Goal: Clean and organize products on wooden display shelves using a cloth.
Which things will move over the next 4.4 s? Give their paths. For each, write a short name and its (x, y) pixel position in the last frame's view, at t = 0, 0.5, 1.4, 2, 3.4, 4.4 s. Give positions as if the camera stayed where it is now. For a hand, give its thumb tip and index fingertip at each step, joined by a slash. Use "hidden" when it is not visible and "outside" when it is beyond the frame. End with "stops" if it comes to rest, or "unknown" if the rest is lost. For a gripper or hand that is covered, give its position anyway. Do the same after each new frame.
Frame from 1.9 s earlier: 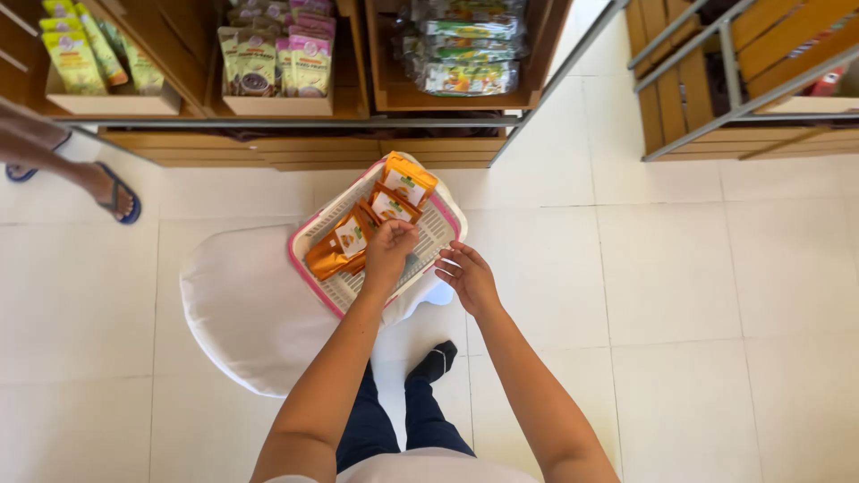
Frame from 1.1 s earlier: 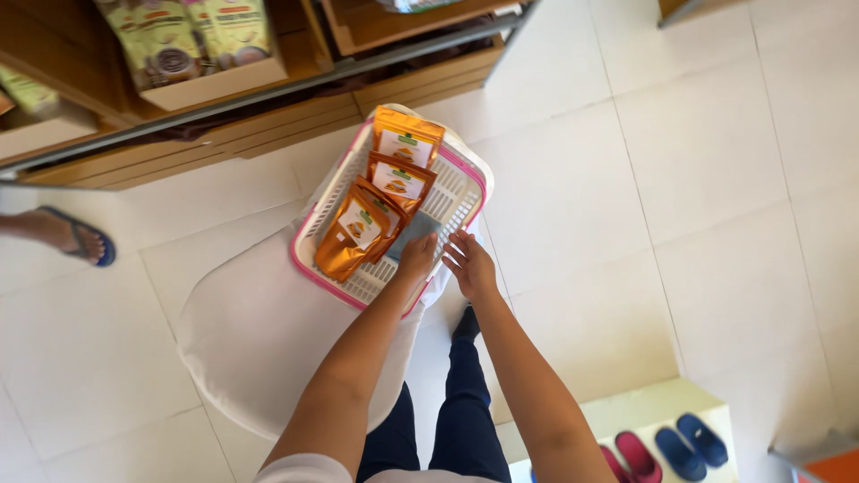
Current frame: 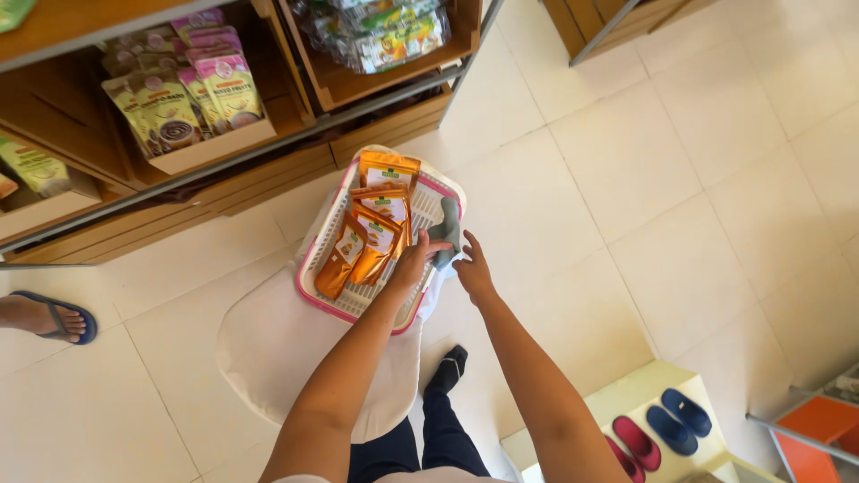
blue cleaning cloth: (444, 233) (476, 250) (742, 165) outside hidden hidden
left hand: (421, 227)/(453, 242) (450, 213)/(490, 225) (788, 246)/(749, 254) outside unknown
right hand: (452, 263)/(466, 231) (503, 243)/(501, 226) (772, 137)/(770, 130) outside unknown

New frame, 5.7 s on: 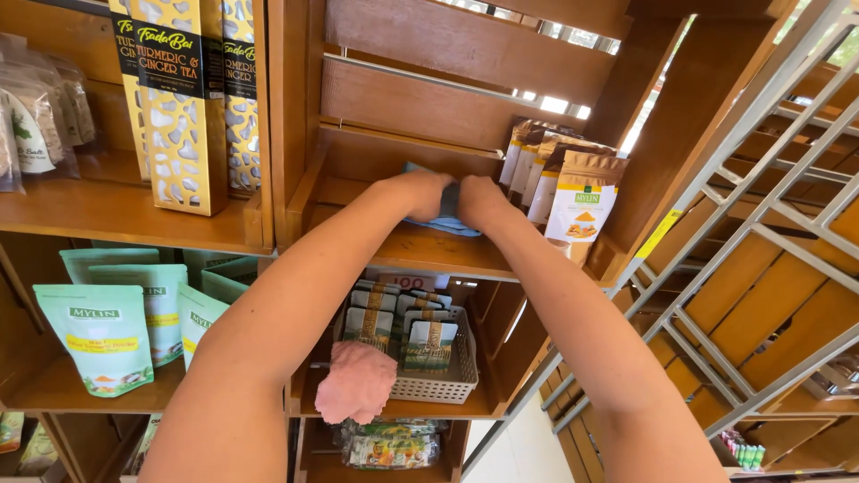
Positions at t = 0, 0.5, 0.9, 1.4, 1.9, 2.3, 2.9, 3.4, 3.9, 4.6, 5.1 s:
blue cleaning cloth: (447, 205) (409, 190) (383, 179) (417, 202) (472, 198) (410, 216) (378, 234) (348, 209) (356, 167) (359, 155) (352, 188)
left hand: (434, 208)/(446, 192) (392, 201)/(389, 202) (362, 192)/(356, 189) (390, 215)/(378, 227) (460, 211)/(465, 210) (387, 229)/(395, 230) (345, 184)/(336, 191) (322, 158)/(321, 158) (346, 183)/(343, 177) (345, 164)/(341, 172) (323, 173)/(323, 183)
right hand: (467, 200)/(469, 207) (417, 194)/(413, 192) (383, 200)/(382, 189) (446, 210)/(432, 205) (508, 231)/(483, 207) (437, 238)/(418, 231) (380, 199)/(379, 189) (330, 151)/(322, 142) (356, 157)/(339, 143) (349, 136)/(339, 101) (332, 146)/(330, 138)

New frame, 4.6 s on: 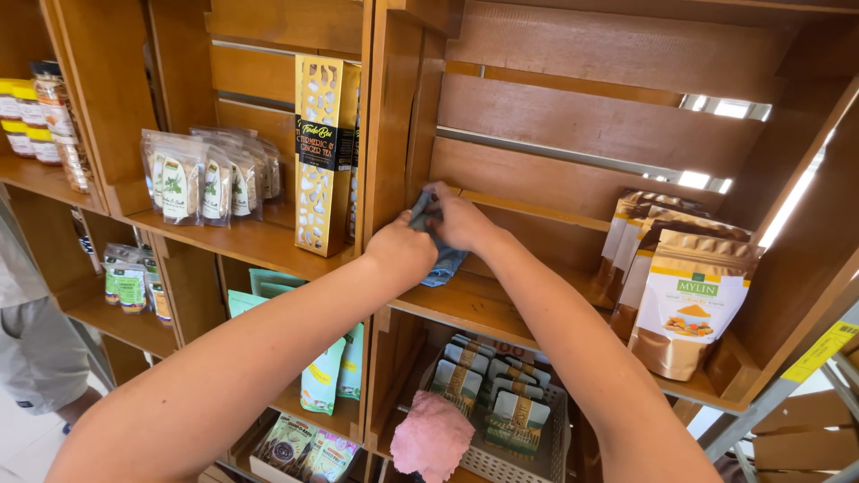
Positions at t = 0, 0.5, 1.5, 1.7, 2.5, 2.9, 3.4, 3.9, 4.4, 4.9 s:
blue cleaning cloth: (436, 241) (416, 273) (402, 136) (404, 195) (413, 223) (400, 82) (435, 157) (503, 145) (566, 131) (503, 108)
left hand: (419, 249)/(417, 255) (385, 258)/(386, 266) (383, 129)/(378, 90) (380, 177)/(378, 166) (399, 191)/(399, 194) (412, 129)/(408, 112) (423, 155)/(413, 147) (486, 151)/(477, 143) (553, 146)/(565, 139) (504, 109)/(496, 91)
right hand: (431, 224)/(427, 194) (407, 233)/(408, 225) (411, 92)/(412, 81) (405, 152)/(408, 145) (408, 188)/(415, 172) (423, 102)/(421, 82) (440, 141)/(428, 126) (507, 154)/(516, 122) (575, 153)/(606, 112) (520, 116)/(528, 81)

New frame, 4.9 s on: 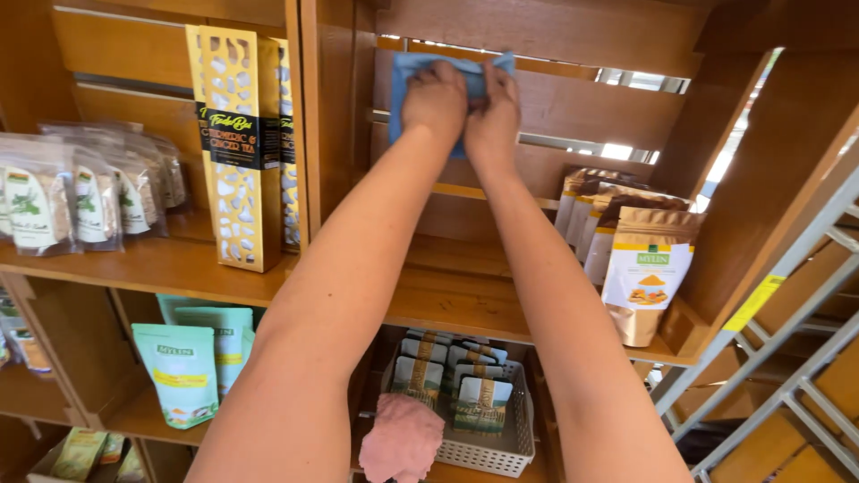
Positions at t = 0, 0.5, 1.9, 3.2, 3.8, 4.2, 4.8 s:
blue cleaning cloth: (454, 91) (441, 138) (472, 207) (494, 229) (500, 256) (501, 256) (426, 249)
left hand: (451, 92)/(441, 73) (441, 121)/(440, 102) (441, 179)/(449, 185) (488, 205)/(488, 208) (496, 252)/(500, 224) (508, 273)/(503, 272) (408, 272)/(394, 278)
right hand: (478, 100)/(483, 62) (476, 147)/(468, 101) (500, 182)/(494, 153) (519, 205)/(516, 179) (520, 279)/(510, 246) (513, 281)/(505, 266) (442, 269)/(433, 263)

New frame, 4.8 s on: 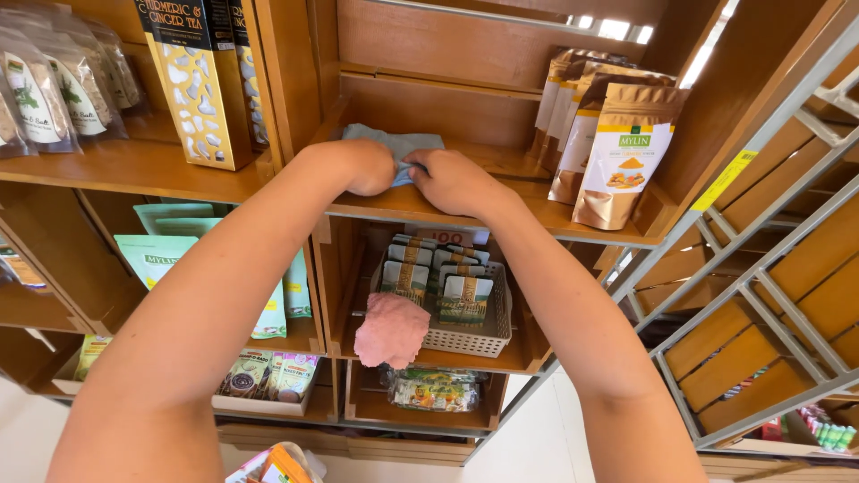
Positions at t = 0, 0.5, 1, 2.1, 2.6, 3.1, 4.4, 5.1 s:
blue cleaning cloth: (399, 150) (445, 185) (481, 216) (351, 149) (352, 94) (274, 30) outside outside
left hand: (382, 176)/(369, 182) (442, 211)/(438, 205) (460, 177)/(460, 156) (327, 129)/(322, 123) (362, 128)/(358, 132) outside outside outside
right hand: (414, 170)/(406, 165) (479, 221)/(474, 217) (496, 187)/(496, 153) (351, 129)/(340, 110) (349, 106)/(350, 102) outside outside outside

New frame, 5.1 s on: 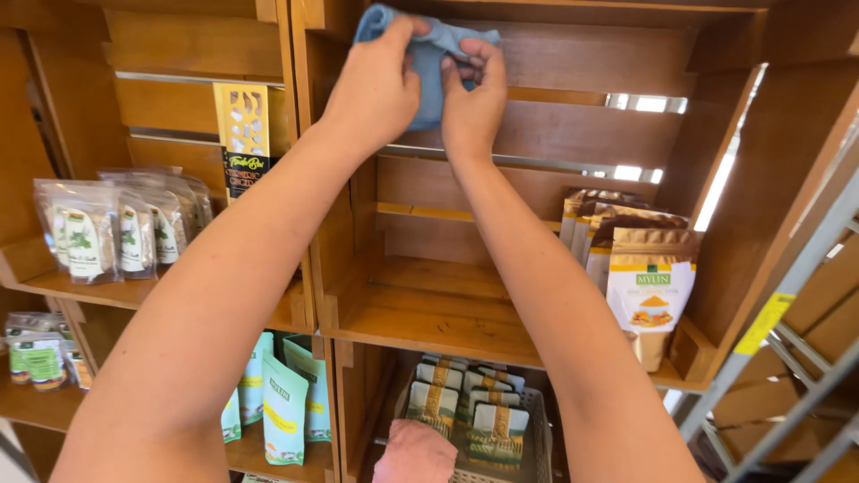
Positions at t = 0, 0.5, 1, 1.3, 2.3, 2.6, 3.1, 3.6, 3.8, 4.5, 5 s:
blue cleaning cloth: (429, 67) (476, 100) (521, 95) (616, 91) (484, 133) (550, 146) (484, 152) (489, 192) (516, 204) (435, 240) (444, 274)
left hand: (400, 74)/(423, 32) (446, 98)/(456, 71) (498, 128)/(524, 69) (585, 118)/(628, 55) (470, 154)/(483, 132) (527, 153)/(556, 131) (457, 161)/(479, 146) (470, 216)/(485, 192) (494, 227)/(510, 210) (433, 211)/(420, 216) (445, 214)/(448, 223)
right hand: (445, 64)/(461, 45) (512, 83)/(510, 59) (566, 120)/(552, 66) (654, 122)/(662, 66) (492, 176)/(491, 144) (581, 170)/(588, 169) (508, 180)/(500, 158) (484, 249)/(490, 214) (508, 260)/(509, 233) (473, 246)/(459, 217) (489, 278)/(484, 230)

